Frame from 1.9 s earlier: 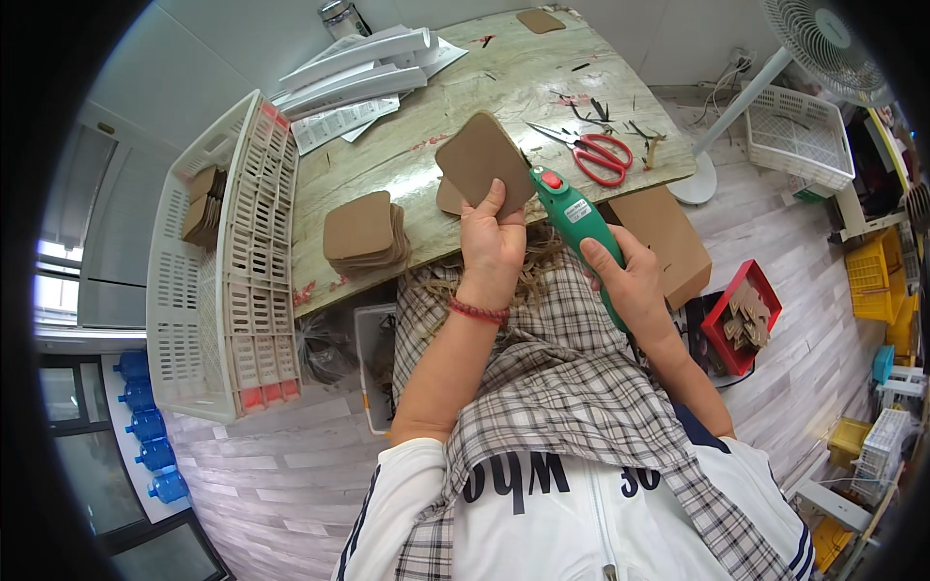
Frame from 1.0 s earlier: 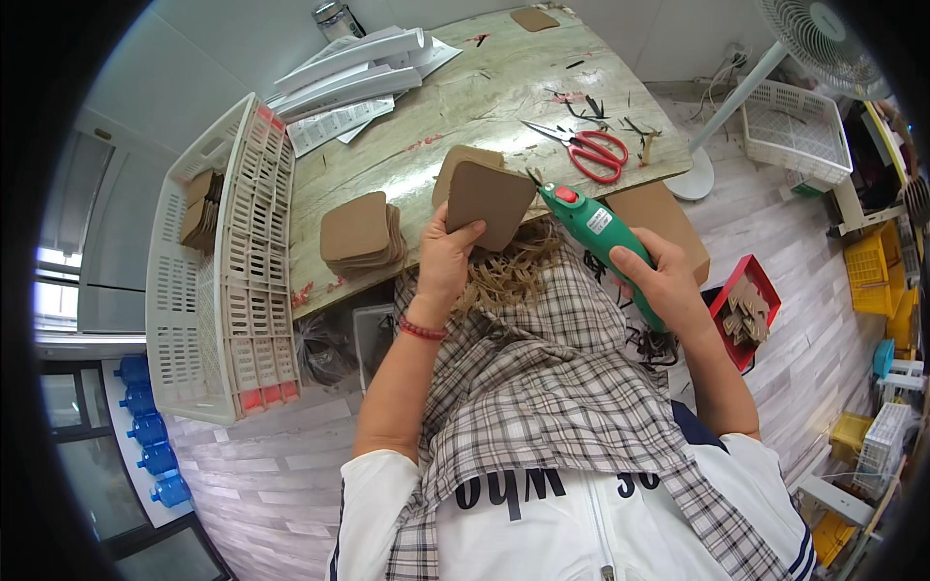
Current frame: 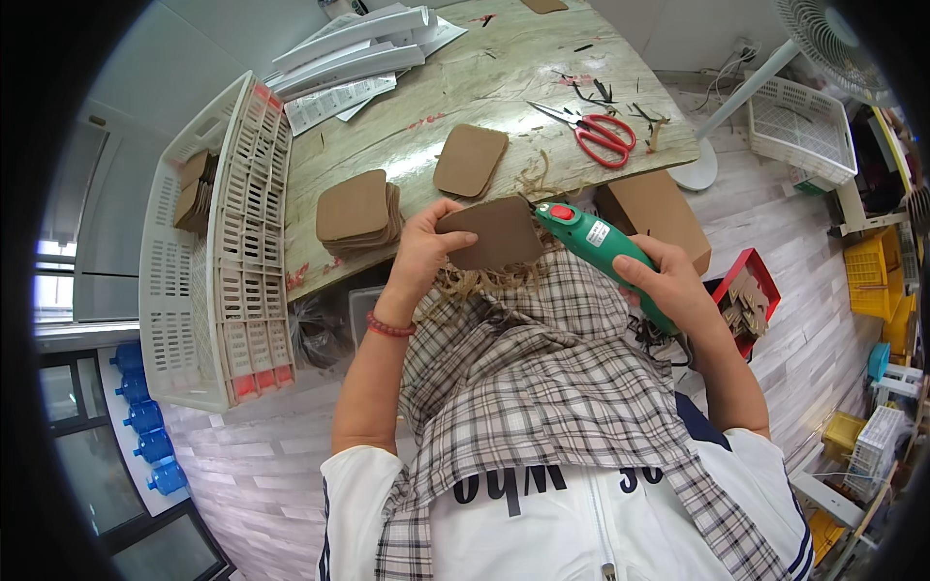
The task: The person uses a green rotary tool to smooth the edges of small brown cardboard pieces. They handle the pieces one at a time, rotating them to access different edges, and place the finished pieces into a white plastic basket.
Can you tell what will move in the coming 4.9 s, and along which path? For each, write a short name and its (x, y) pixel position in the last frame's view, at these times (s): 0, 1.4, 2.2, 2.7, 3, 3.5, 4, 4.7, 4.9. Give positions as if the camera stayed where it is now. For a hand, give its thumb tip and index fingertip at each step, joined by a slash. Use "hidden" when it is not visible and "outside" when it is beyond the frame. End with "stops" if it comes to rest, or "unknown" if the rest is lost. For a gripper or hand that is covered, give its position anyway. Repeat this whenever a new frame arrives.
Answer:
green rotary tool: (602, 245) (574, 242) (569, 245) (572, 214) (568, 218) (567, 204) (603, 216) (584, 234) (579, 233)
brown cardboard piece: (491, 235) (508, 260) (498, 252) (448, 170) (451, 163) (471, 161) (344, 211) (363, 221) (361, 226)
stack of brown cardboard pieces: (357, 214) (357, 214) (357, 214) (357, 214) (357, 214) (357, 214) (357, 214) (366, 229) (361, 232)
left hand: (474, 236)/(474, 217) (496, 240)/(501, 222) (490, 230)/(493, 218) (461, 177)/(444, 165) (464, 167)/(450, 156) (485, 166)/(472, 153) (334, 215)/(342, 196) (357, 237)/(353, 223) (358, 234)/(362, 224)
right hand: (615, 260)/(610, 260) (592, 259)/(587, 254) (586, 259)/(585, 252) (577, 232)/(578, 228) (571, 237)/(576, 230) (568, 224)/(573, 217) (608, 232)/(607, 224) (589, 255)/(590, 245) (579, 256)/(586, 244)

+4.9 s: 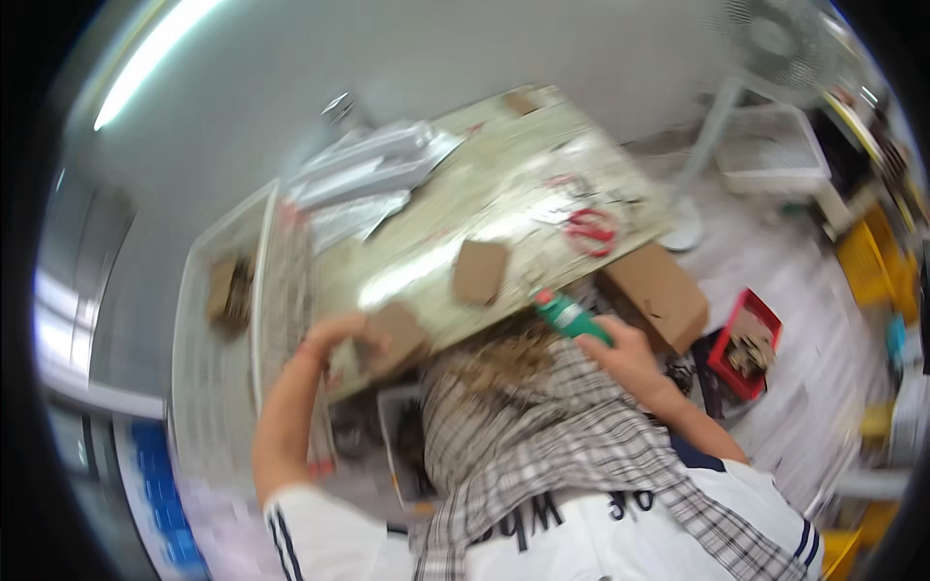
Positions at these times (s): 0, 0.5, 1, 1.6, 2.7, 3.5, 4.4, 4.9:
green rotary tool: (575, 321) (564, 317) (536, 292) (448, 276) (506, 266) (617, 262) (598, 295) (582, 319)
brown cardboard piece: (389, 336) hidden hidden (398, 314) (204, 301) (230, 348) hidden hidden
stack of brown cardboard pieces: (391, 341) (404, 323) (396, 313) (388, 303) (209, 295) (242, 348) (228, 309) (228, 309)
left hand: (388, 343)/(390, 334) (378, 353)/(385, 345) (370, 316)/(362, 282) (393, 322)/(348, 276) (195, 299)/(198, 283) (224, 348)/(234, 352) (291, 261)/(291, 257) (474, 285)/(449, 280)
right hand: (579, 341)/(584, 329) (568, 336)/(575, 330) (536, 311)/(546, 305) (445, 291)/(469, 285) (516, 275)/(525, 283) (625, 263)/(627, 282) (597, 309)/(602, 302) (585, 335)/(593, 321)

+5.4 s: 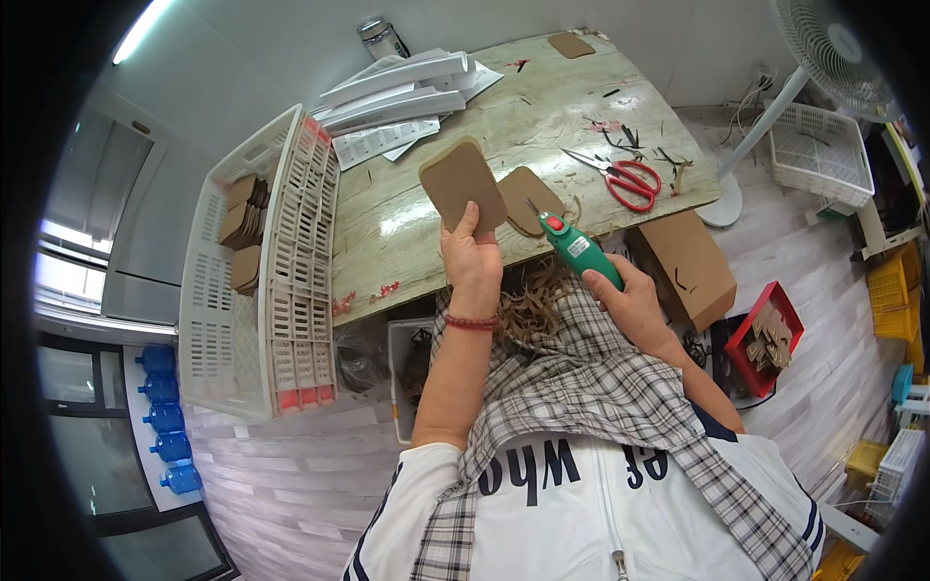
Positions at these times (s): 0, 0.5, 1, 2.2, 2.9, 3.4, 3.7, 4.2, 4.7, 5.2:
green rotary tool: (584, 256) (585, 251) (601, 233) (600, 277) (592, 293) (590, 295) (572, 289) (616, 271) (616, 279) (609, 283)
brown cardboard piece: (464, 187) (487, 184) (529, 207) (526, 276) (492, 284) (506, 296) (512, 309) (406, 258) stops
brown cardboard piece: (529, 199) (529, 199) (529, 199) (529, 199) (529, 199) (529, 199) (529, 199) (529, 199) (508, 213) (498, 215)
left hand: (470, 202)/(457, 191) (492, 199)/(486, 186) (536, 222)/(527, 204) (514, 284)/(518, 264) (482, 266)/(482, 256) (507, 280)/(509, 268) (513, 289)/(516, 273) (425, 218)/(412, 192) (488, 219)/(495, 201) (499, 225)/(469, 211)
right hand: (589, 276)/(591, 268) (587, 270)/(588, 263) (603, 253)/(605, 249) (609, 297)/(608, 289) (607, 305)/(607, 308) (601, 310)/(600, 306) (583, 302)/(584, 301) (620, 286)/(619, 288) (622, 296)/(620, 293) (613, 299)/(615, 295)

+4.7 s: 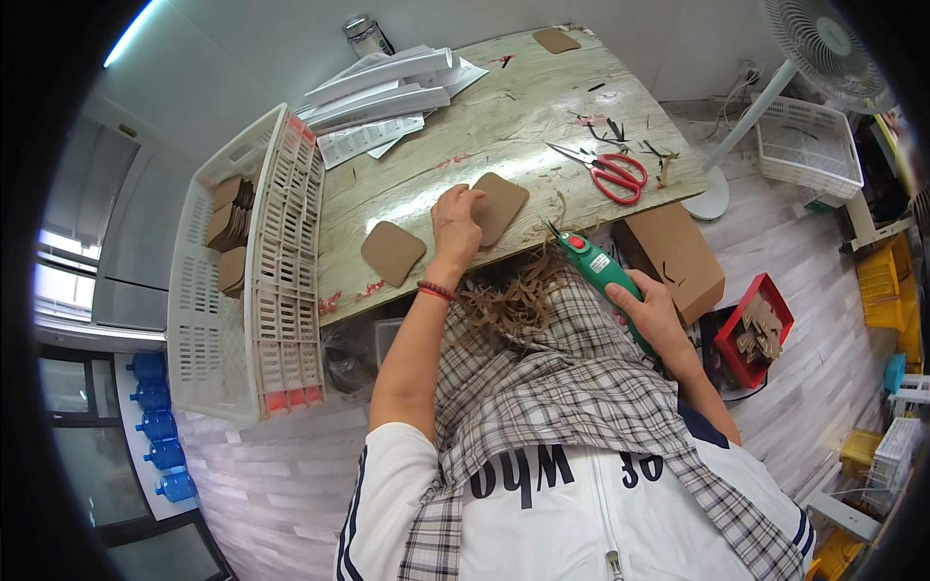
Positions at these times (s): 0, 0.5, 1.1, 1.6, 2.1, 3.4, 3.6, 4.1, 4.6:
green rotary tool: (604, 273) (597, 277) (582, 255) (584, 251) (592, 238) (587, 276) (583, 282) (579, 289) (559, 288)
brown cardboard piece: (494, 208) (484, 210) (463, 194) (491, 198) (515, 220) (484, 277) (469, 275) (481, 285) (499, 310)
left hand: (474, 216)/(481, 197) (485, 221)/(455, 208) (473, 206)/(458, 192) (507, 214)/(484, 196) (529, 237)/(511, 212) (475, 276)/(473, 254) (460, 260)/(457, 246) (476, 266)/(476, 253) (499, 287)/(502, 275)
right hand: (610, 290)/(609, 287) (602, 293)/(604, 289) (584, 276)/(586, 266) (587, 269)/(587, 262) (594, 256)/(594, 252) (600, 289)/(596, 290) (598, 293)/(596, 296) (590, 303)/(590, 303) (570, 299)/(572, 299)

